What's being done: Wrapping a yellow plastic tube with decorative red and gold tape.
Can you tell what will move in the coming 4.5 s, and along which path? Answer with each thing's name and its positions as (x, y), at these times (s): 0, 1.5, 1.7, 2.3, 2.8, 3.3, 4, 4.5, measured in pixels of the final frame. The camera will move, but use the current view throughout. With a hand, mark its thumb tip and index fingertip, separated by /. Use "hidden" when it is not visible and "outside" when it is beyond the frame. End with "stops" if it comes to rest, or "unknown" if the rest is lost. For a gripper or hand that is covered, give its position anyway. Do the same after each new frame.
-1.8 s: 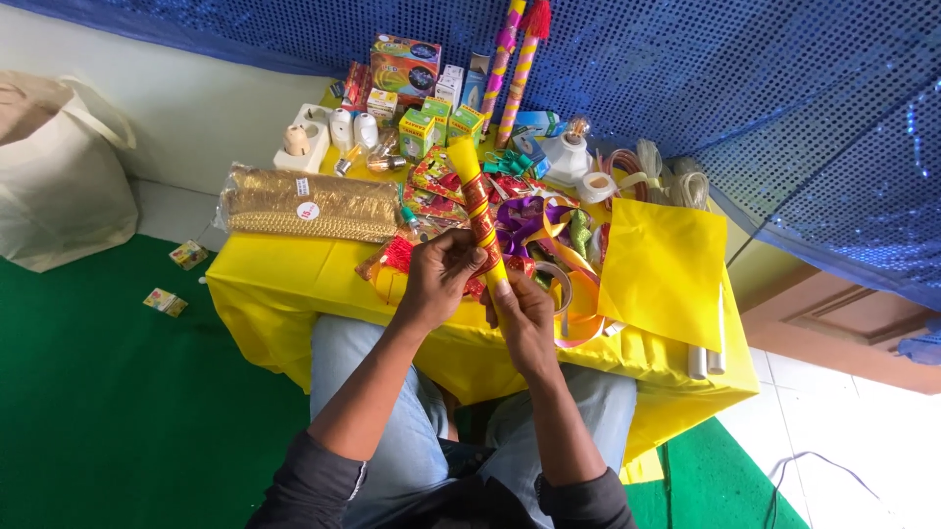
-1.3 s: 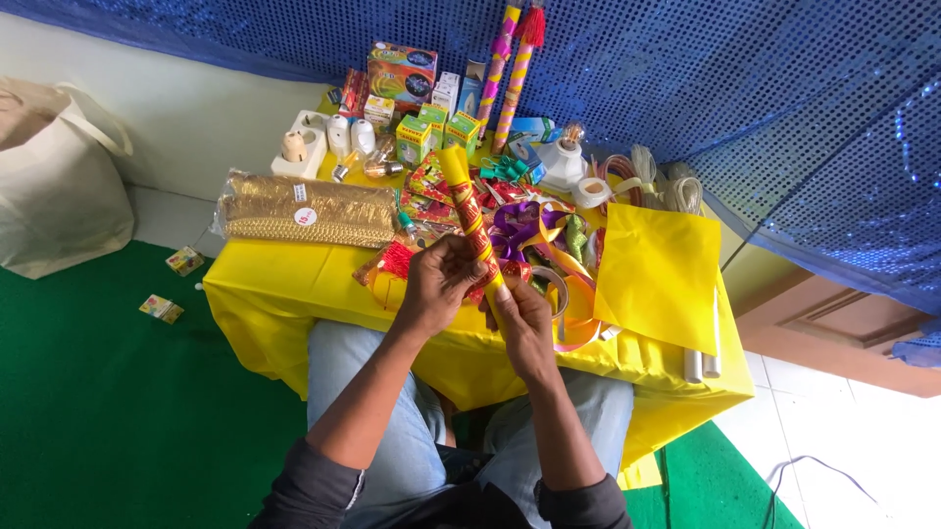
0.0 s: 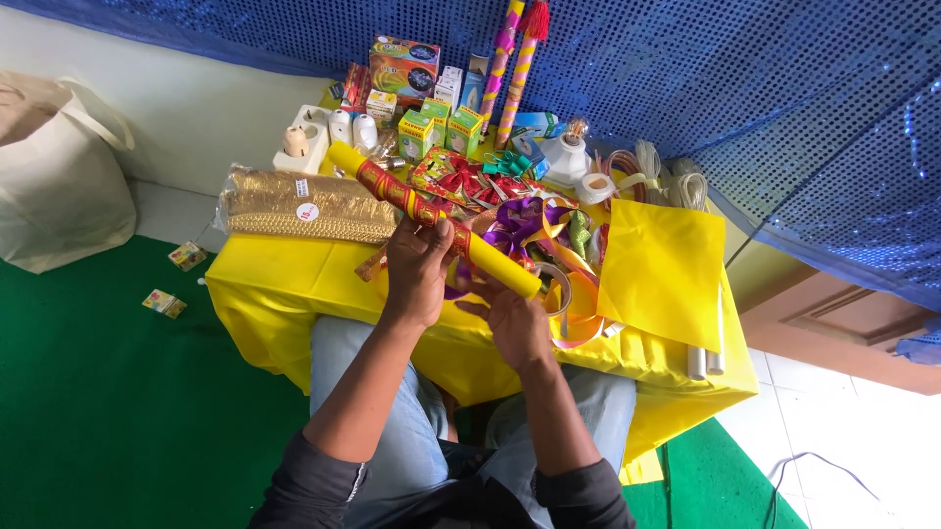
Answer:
yellow plastic tube: (435, 219) (406, 222) (422, 237) (425, 253) (429, 232) (436, 233) (425, 238) (420, 236)
red and gold decorative tape: (423, 210) (393, 218) (407, 228) (425, 253) (438, 241) (454, 252) (444, 257) (437, 253)
left hand: (443, 221)/(443, 207) (423, 220)/(414, 207) (427, 236)/(432, 228) (444, 254)/(431, 249) (457, 243)/(444, 247) (457, 257)/(455, 240) (465, 266)/(450, 251) (454, 260)/(446, 251)
right hand: (512, 280)/(483, 255) (487, 280)/(467, 259) (507, 269)/(486, 270) (514, 255)/(525, 232) (455, 304)/(461, 280) (486, 289)/(487, 276) (484, 293)/(490, 276) (490, 294)/(509, 269)

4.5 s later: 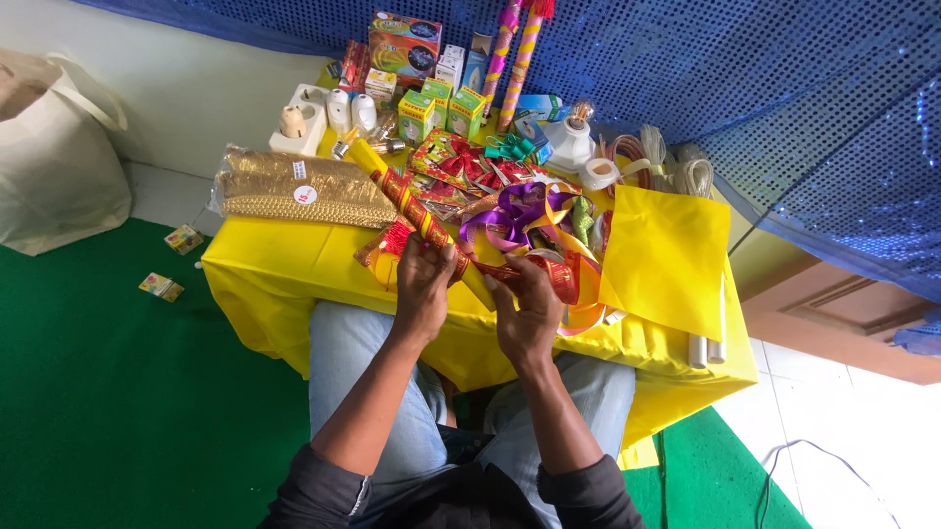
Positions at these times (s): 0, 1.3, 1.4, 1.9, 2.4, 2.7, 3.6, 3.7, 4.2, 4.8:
yellow plastic tube: (421, 220) (417, 222) (415, 221) (390, 179) (382, 179) (383, 190) (432, 206) (433, 213) (439, 215) (449, 216)
red and gold decorative tape: (438, 238) (435, 237) (432, 237) (403, 196) (393, 192) (393, 198) (450, 220) (451, 226) (453, 227) (463, 229)
left hand: (455, 246)/(447, 237) (472, 268)/(454, 233) (466, 262)/(447, 232) (440, 228)/(420, 206) (454, 221)/(423, 207) (470, 220)/(446, 218) (507, 236)/(487, 239) (510, 253)/(490, 257) (515, 245)/(492, 246) (505, 260)/(498, 238)
right hand: (492, 281)/(511, 255) (489, 286)/(503, 261) (494, 279)/(506, 253) (529, 261)/(529, 260) (470, 303)/(471, 298) (476, 297)/(474, 288) (544, 268)/(533, 252) (525, 272)/(516, 258) (505, 286)/(513, 265) (514, 284)/(518, 266)

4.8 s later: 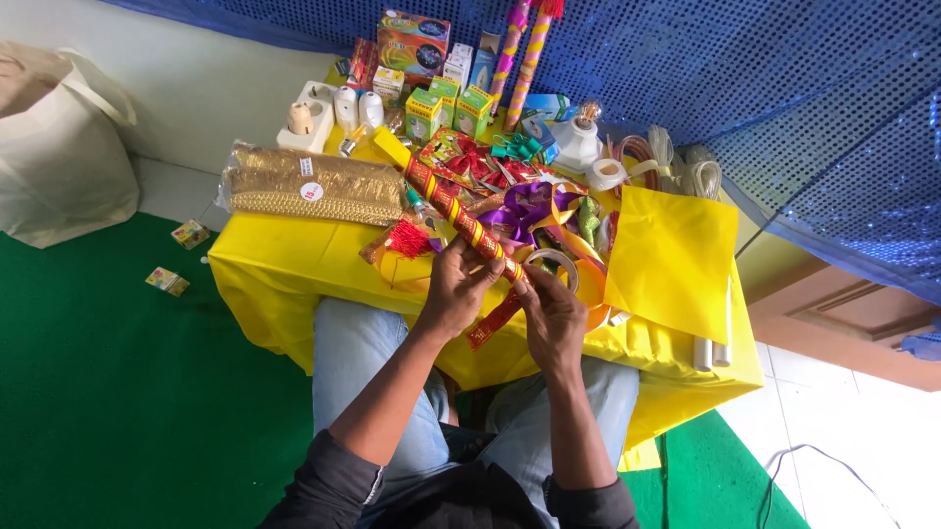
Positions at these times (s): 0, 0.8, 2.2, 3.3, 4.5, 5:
yellow plastic tube: (456, 215) (439, 234) (445, 248) (465, 234) (452, 237) (456, 255)
red and gold decorative tape: (469, 228) (454, 242) (458, 254) (472, 246) (464, 248) (467, 262)
left hand: (511, 259)/(504, 237) (519, 265)/(499, 251) (502, 257)/(494, 254) (531, 282)/(489, 246) (499, 279)/(499, 264) (518, 294)/(512, 279)
right hand: (520, 284)/(523, 266) (514, 292)/(534, 258) (519, 303)/(517, 300) (527, 322)/(543, 294) (520, 315)/(531, 290) (533, 306)/(537, 282)

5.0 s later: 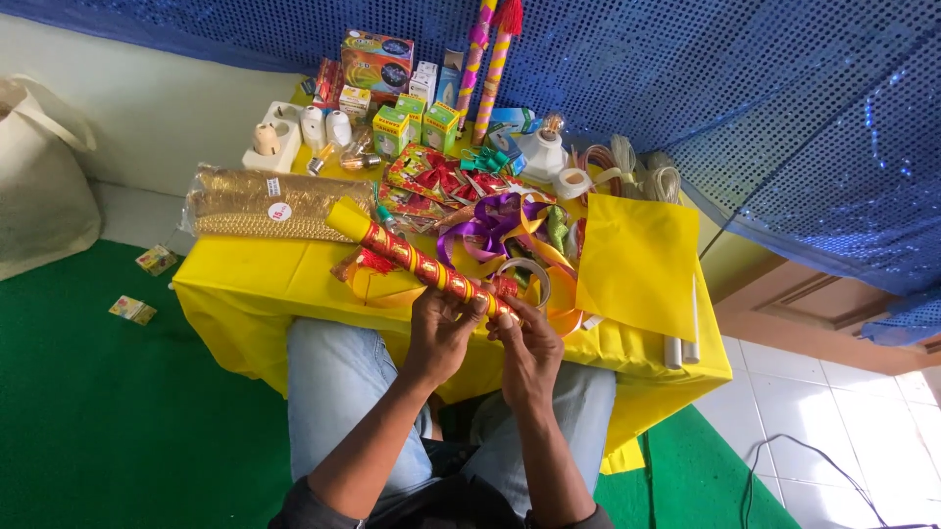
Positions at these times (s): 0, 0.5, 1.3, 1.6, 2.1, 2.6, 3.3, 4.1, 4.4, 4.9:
yellow plastic tube: (426, 269) (416, 277) (438, 262) (453, 261) (440, 266) (467, 265) (469, 254) (450, 237) (439, 235) (432, 239)
red and gold decorative tape: (438, 275) (427, 283) (447, 270) (462, 270) (450, 275) (474, 277) (476, 267) (462, 251) (454, 248) (448, 252)
left hand: (489, 303)/(483, 289) (490, 305)/(473, 297) (465, 282)/(454, 270) (431, 263)/(432, 242) (399, 244)/(405, 226) (452, 253)/(434, 225) (463, 244)/(443, 217) (439, 223)/(420, 206) (420, 217)/(406, 208) (409, 222)/(402, 217)
right hand: (505, 315)/(508, 292) (491, 320)/(497, 299) (510, 314)/(511, 296) (524, 315)/(521, 299) (511, 319)/(505, 304) (518, 305)/(496, 300) (516, 280)/(487, 304) (516, 275)/(499, 291) (515, 276)/(495, 287) (506, 277)/(494, 292)

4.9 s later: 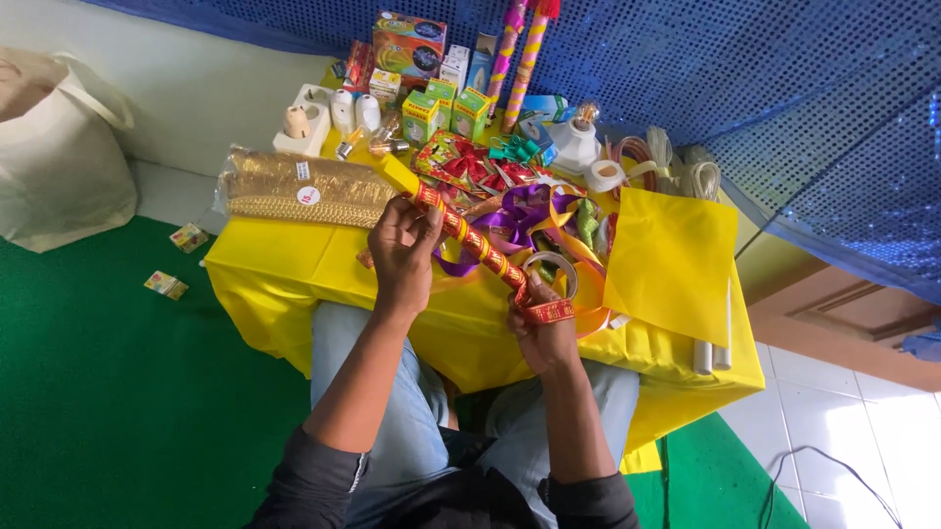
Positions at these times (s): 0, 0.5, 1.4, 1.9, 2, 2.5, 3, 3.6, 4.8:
yellow plastic tube: (459, 228) (454, 229) (448, 235) (426, 223) (430, 225) (454, 233) (453, 237) (450, 237) (425, 221)
red and gold decorative tape: (475, 241) (470, 242) (465, 246) (446, 230) (449, 232) (465, 242) (465, 245) (463, 245) (438, 225)
left hand: (438, 210)/(430, 204) (430, 215)/(422, 212) (414, 215)/(416, 210) (385, 211)/(385, 205) (391, 213)/(391, 207) (438, 229)/(436, 219) (438, 234)/(432, 216) (424, 227)/(425, 209) (382, 222)/(380, 191)
right hand: (533, 270)/(520, 284) (536, 274)/(516, 274) (536, 279)/(517, 272) (556, 275)/(529, 265) (543, 276)/(532, 264) (502, 277)/(508, 253) (497, 280)/(501, 259) (496, 279)/(501, 254) (507, 273)/(533, 229)

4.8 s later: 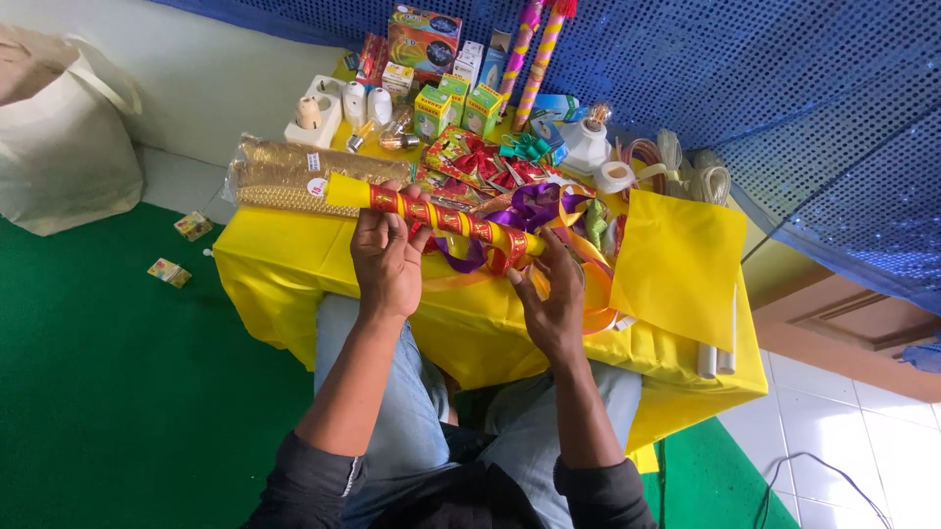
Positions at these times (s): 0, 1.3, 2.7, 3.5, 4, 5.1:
yellow plastic tube: (437, 216) (431, 217) (454, 226) (464, 217) (463, 218) (463, 228)
red and gold decorative tape: (450, 220) (447, 221) (461, 230) (473, 226) (473, 227) (472, 235)
left hand: (394, 215)/(392, 184) (388, 210)/(387, 197) (430, 223)/(426, 224) (429, 208)/(444, 191) (440, 212)/(441, 214) (462, 231)/(457, 215)
right hand: (517, 271)/(545, 227) (541, 237)/(551, 215) (510, 263)/(505, 245) (518, 261)/(510, 245) (519, 259)/(508, 245) (489, 269)/(509, 240)

